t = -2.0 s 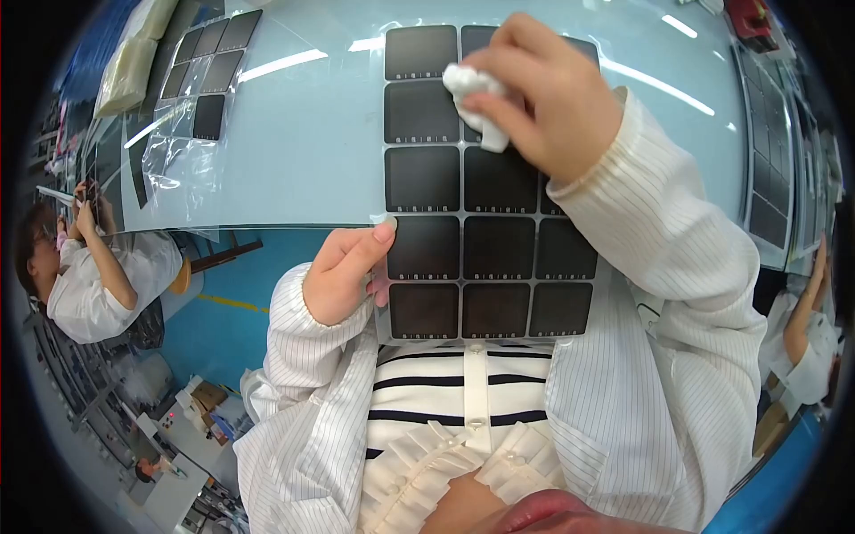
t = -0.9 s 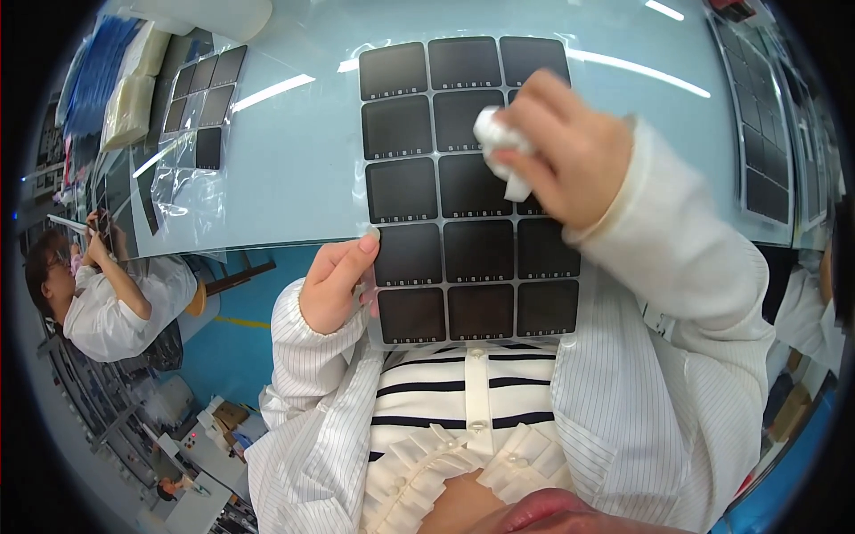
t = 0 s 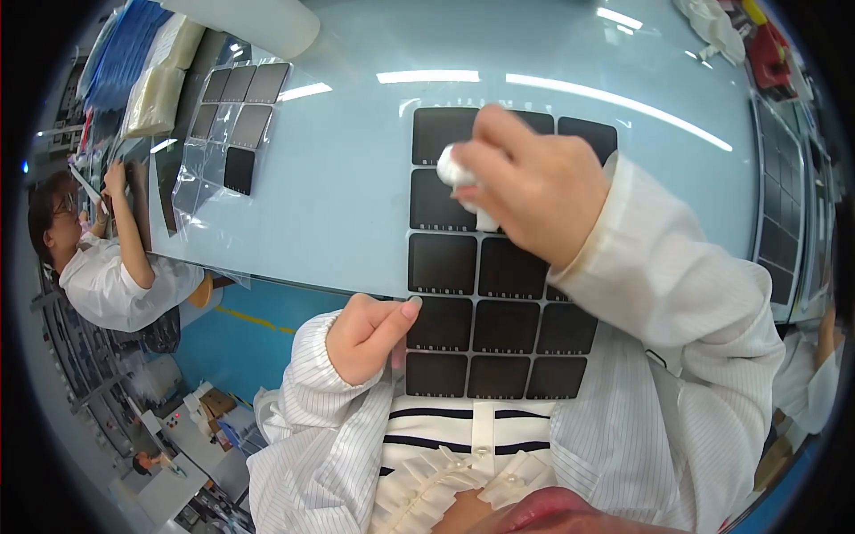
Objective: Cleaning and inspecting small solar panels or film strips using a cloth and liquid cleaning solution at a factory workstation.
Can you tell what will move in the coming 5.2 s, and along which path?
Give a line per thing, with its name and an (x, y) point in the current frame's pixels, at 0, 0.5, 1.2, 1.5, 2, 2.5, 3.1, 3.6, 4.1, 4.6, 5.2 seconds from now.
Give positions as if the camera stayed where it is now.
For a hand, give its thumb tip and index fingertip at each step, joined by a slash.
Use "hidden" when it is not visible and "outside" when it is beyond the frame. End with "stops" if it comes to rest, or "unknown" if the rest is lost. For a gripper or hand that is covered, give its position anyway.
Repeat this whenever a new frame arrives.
clear sheet of fifteen dark panels: (512, 267) (514, 264) (517, 255) (519, 263) (528, 262) (538, 267) (546, 200) (518, 200) stops
crumpled white cloth: (461, 175) (394, 154) (681, 101) (703, 123) stops
small dark square panel: (524, 125) (521, 117) (525, 133) (530, 141) (539, 128) (543, 133) (528, 166) (510, 205) (359, 314) hidden hidden
partly filled clear panel sheet: (224, 144) (224, 144) (224, 144) (224, 144) (224, 144) (224, 144) (224, 144) (224, 144) (224, 144) (224, 144) (242, 217)
small dark square panel: (239, 171) (239, 171) (239, 171) (239, 171) (239, 171) (239, 171) (239, 171) (239, 171) (239, 171) (239, 171) (255, 254)
left hand: (413, 303)/(397, 349) (414, 299)/(399, 350) (424, 325)/(436, 293) (428, 160)/(449, 155) (428, 105)/(470, 117) (457, 124)/(497, 126) (433, 80)/(454, 89) (376, 86)/(390, 118) (347, 313)/(346, 329) (290, 245)/(298, 219) (271, 317)/(291, 274)
right hand: (468, 187)/(472, 162) (417, 160)/(420, 148) (673, 89)/(680, 66) (592, 132)/(598, 83) (519, 160)/(538, 104) (549, 140)/(548, 99) (652, 71)/(647, 69) (548, 227)/(558, 222) (484, 326)/(485, 268) (502, 266)/(515, 221) (387, 273)/(376, 247)

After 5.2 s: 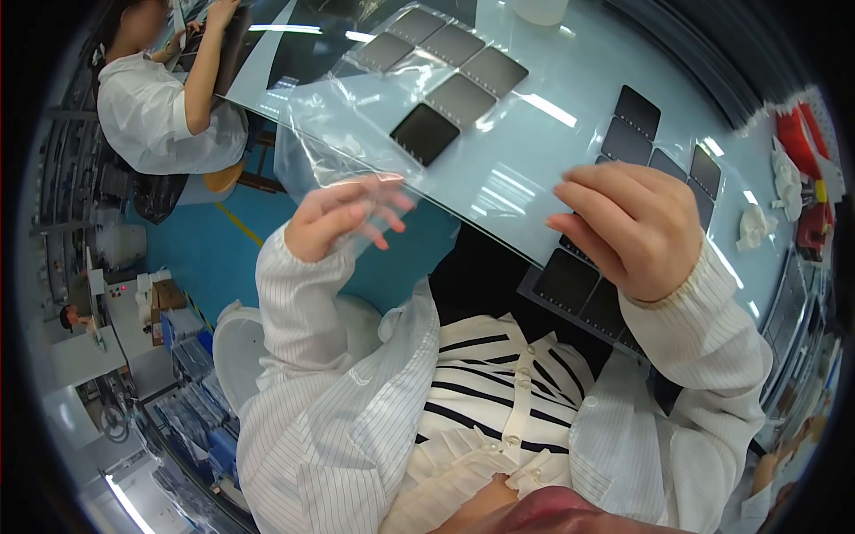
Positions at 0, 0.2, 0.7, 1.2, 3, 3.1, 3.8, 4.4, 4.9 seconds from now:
crumpled white cloth: (755, 226) (755, 226) (755, 226) (755, 226) (755, 226) (755, 226) (665, 177) (679, 188) (669, 173)
partly filled clear panel sheet: (394, 100) (398, 112) (393, 124) (430, 102) (442, 36) stops
small dark square panel: (425, 133) (448, 122) (505, 122) (710, 52) (684, 162) stops
left hand: (363, 209)/(398, 181) (399, 219)/(427, 149) (407, 197)/(472, 134) (388, 211)/(395, 106) (561, 191)/(601, 154) (561, 196)/(603, 160) (552, 246)/(606, 201) (556, 250)/(608, 199) (563, 237)/(609, 187)
right hand: (564, 215)/(577, 190) (497, 172)/(490, 126) (513, 114)/(507, 109) (736, 21)/(719, 29) (755, 207)/(775, 184) (757, 219)/(778, 197) (685, 193)/(675, 161) (699, 202)/(679, 174) (693, 182)/(668, 164)

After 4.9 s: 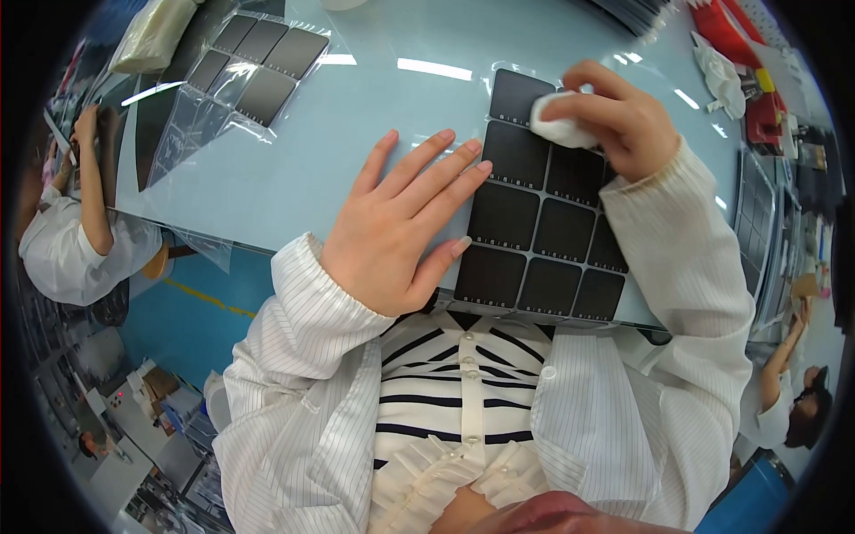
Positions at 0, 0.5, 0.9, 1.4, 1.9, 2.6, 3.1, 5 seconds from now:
clear sheet of fifteen dark panels: (576, 175) (576, 175) (576, 175) (576, 175) (621, 221) (736, 226) (735, 221) hidden
crumpled white cloth: (561, 121) (602, 105) (698, 139) (701, 165) stops
small dark square panel: (578, 102) (578, 102) (578, 102) (578, 102) (601, 120) (748, 174) (748, 173) hidden
right hand: (599, 118)/(559, 109) (632, 105)/(607, 98) (707, 156)/(716, 125) (520, 328)/(513, 282) (650, 312)/(632, 323) (734, 300)/(721, 304) (733, 297)/(721, 298) unknown

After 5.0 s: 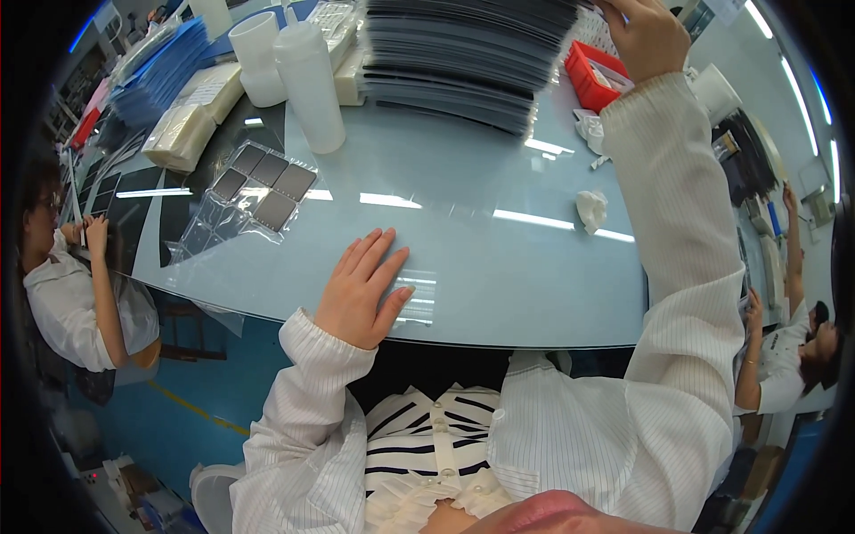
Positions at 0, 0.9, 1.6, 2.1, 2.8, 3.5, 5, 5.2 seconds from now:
clear sheet of dark panels: (494, 11) (455, 282) (491, 346) (510, 341) (506, 342) (492, 345) (481, 337) (498, 330)
small dark square panel: hidden hidden (533, 373) (545, 357) (544, 356) (531, 360) (533, 355) (554, 339)
left hand: (407, 289)/(402, 252) (396, 320)/(441, 284) (437, 339)/(444, 290) (461, 336)/(451, 325) (453, 337)/(442, 327) (431, 332)/(417, 325) (407, 333)/(403, 308) (420, 348)/(421, 333)
right hand: outside (530, 353)/(520, 342) (591, 306)/(590, 312) (596, 305)/(603, 301) (595, 303)/(605, 297) (585, 310)/(595, 301) (588, 288)/(589, 276) (609, 266)/(607, 248)

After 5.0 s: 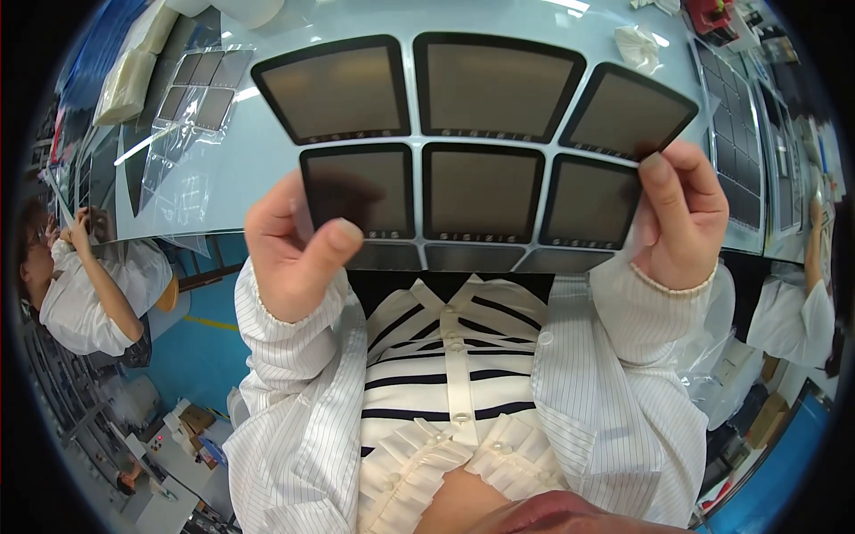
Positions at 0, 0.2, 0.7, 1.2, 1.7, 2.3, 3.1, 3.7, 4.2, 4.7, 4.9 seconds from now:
clear sheet of dark panels: (478, 227) (508, 214) (485, 217) (516, 229) (548, 230) (590, 188) (582, 159) (530, 138) (487, 131) (472, 146) (444, 109)
small dark square panel: (564, 260) (598, 237) (579, 229) (602, 238) (621, 245) (656, 216) (657, 186) (628, 166) (592, 155) (573, 174) (554, 121)
left hand: (358, 230)/(359, 189) (389, 245)/(394, 221) (361, 203)/(369, 200) (398, 225)/(395, 221) (451, 242)/(441, 231) (468, 255)/(472, 227) unknown
right hand: (651, 158)/(652, 139) (685, 130)/(679, 102) (688, 126)/(682, 90) (703, 145)/(697, 107) (719, 157)/(714, 122) (753, 136)/(738, 104) (763, 118)/(750, 82) (745, 84)/(726, 41) (721, 68)/(672, 29) (613, 105)/(589, 99) (565, 130)/(543, 133)

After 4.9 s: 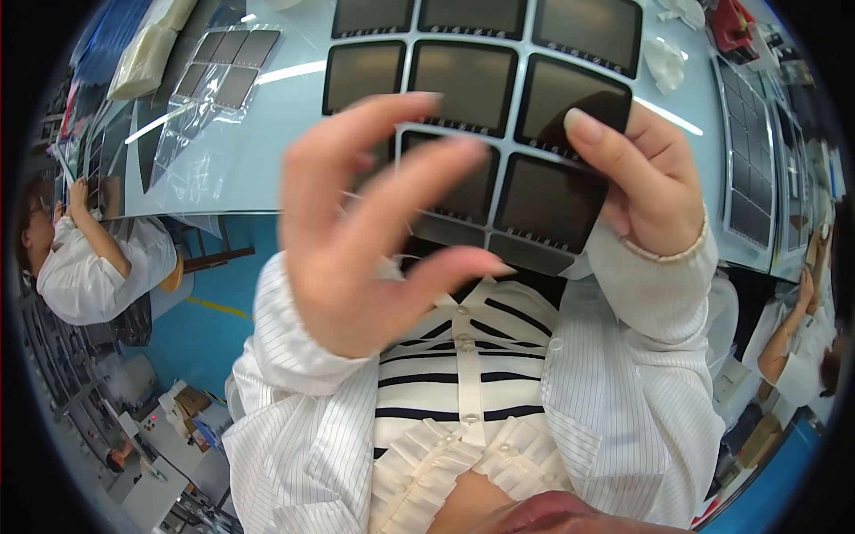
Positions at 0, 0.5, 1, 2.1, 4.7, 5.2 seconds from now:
clear sheet of dark panels: (464, 96) (462, 173) (420, 204) (611, 137) (534, 50) (618, 61)
small dark square panel: (572, 113) (533, 201) (483, 242) (390, 170) (256, 192) hidden
left hand: (481, 250)/(448, 133) (509, 241)/(526, 176) (465, 286)/(494, 268) (388, 130)/(433, 141) (285, 155)/(305, 191) (388, 149)/(396, 167)
right hand: (582, 122)/(560, 126) (546, 124)/(530, 176) (516, 158)/(493, 135) (759, 149)/(769, 75) unknown

